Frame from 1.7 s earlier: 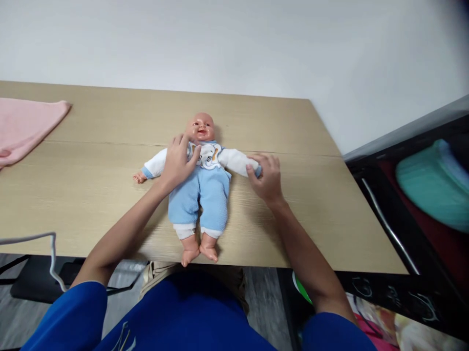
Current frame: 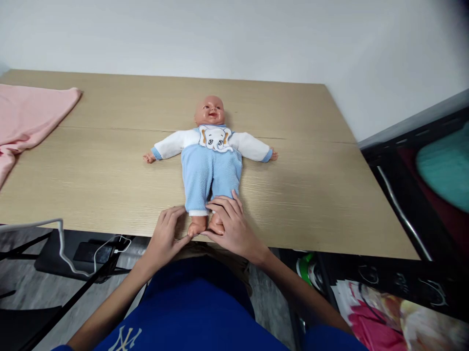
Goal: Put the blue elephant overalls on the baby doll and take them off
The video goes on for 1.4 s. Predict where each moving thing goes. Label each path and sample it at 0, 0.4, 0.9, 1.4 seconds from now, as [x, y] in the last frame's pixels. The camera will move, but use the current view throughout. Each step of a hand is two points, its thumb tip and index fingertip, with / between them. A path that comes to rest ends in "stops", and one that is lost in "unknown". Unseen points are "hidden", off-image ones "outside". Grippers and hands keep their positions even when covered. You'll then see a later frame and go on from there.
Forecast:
left hand: [191, 232]/[190, 208] [188, 232]/[189, 207] [192, 232]/[192, 205] [236, 155]/[238, 139]
right hand: [202, 230]/[204, 207] [219, 229]/[219, 206] [242, 222]/[243, 207] [254, 167]/[267, 149]

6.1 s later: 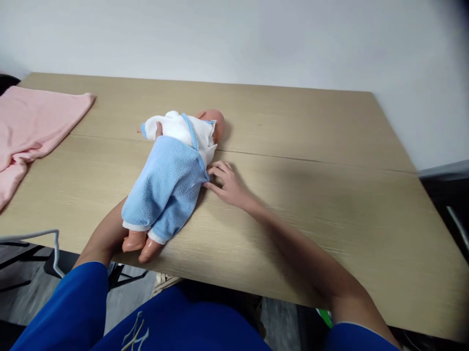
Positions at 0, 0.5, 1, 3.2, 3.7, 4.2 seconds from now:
baby doll: hidden hidden [228, 164] outside [188, 350] [197, 335]
blue elephant overalls: [169, 183] [187, 193] [210, 204] outside [226, 333] [231, 327]
right hand: [202, 183]/[206, 179] [221, 170]/[224, 152] [279, 163]/[247, 150] outside outside outside

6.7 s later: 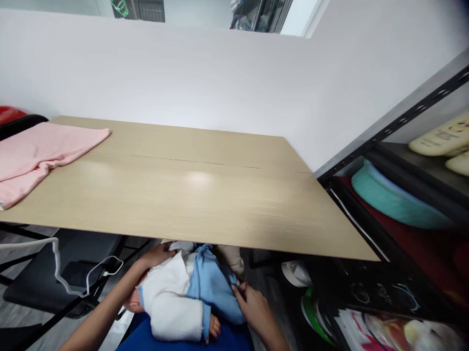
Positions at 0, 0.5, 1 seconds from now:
right hand: [236, 286]/[237, 295] [233, 285]/[234, 291] [245, 279]/[243, 283]

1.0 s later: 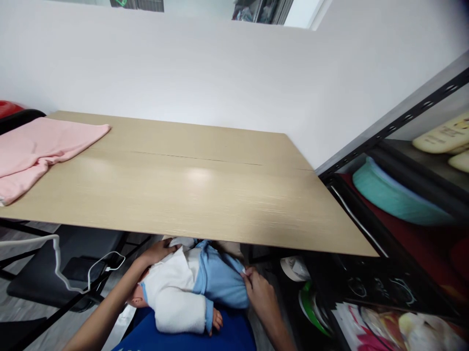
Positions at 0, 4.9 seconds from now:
baby doll: [183, 278] [206, 192]
right hand: [245, 273]/[243, 277] [221, 177]/[219, 178]

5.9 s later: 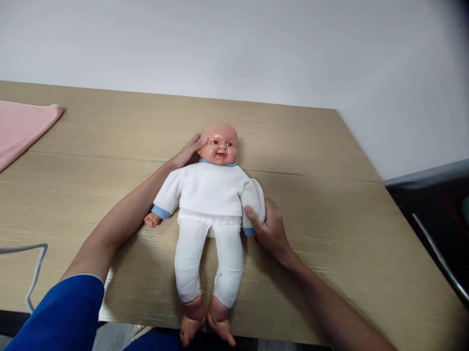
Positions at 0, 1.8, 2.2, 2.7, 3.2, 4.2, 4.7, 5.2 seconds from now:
blue elephant overalls: hidden hidden hidden hidden hidden [244, 326] [240, 300] [234, 322]
right hand: [245, 206]/[249, 192] [245, 207]/[248, 193] [245, 206]/[248, 193] [246, 207]/[248, 193] [246, 202]/[249, 190] [259, 343]/[262, 343] unknown

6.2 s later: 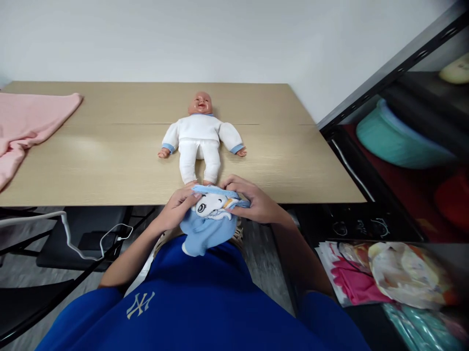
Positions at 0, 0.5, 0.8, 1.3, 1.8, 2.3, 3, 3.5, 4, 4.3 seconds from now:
blue elephant overalls: [210, 219] [201, 212] [195, 222] [204, 223] [203, 227] [209, 232] [206, 217] [205, 209] [205, 195] [206, 186]
left hand: [203, 192]/[200, 206] [193, 177]/[198, 197] [188, 177]/[201, 170] [178, 203]/[167, 183] [196, 215]/[191, 207] [187, 233]/[183, 229] [180, 213]/[191, 214] [198, 213]/[193, 195] [190, 190]/[185, 181] [192, 179]/[187, 172]
right hand: [223, 211]/[225, 203] [224, 201]/[207, 179] [209, 242]/[197, 209] [208, 207]/[196, 211] [211, 246]/[189, 216] [209, 228]/[192, 205] [209, 210]/[192, 201] [199, 213]/[193, 194] [201, 189]/[196, 177] [204, 179]/[199, 169]

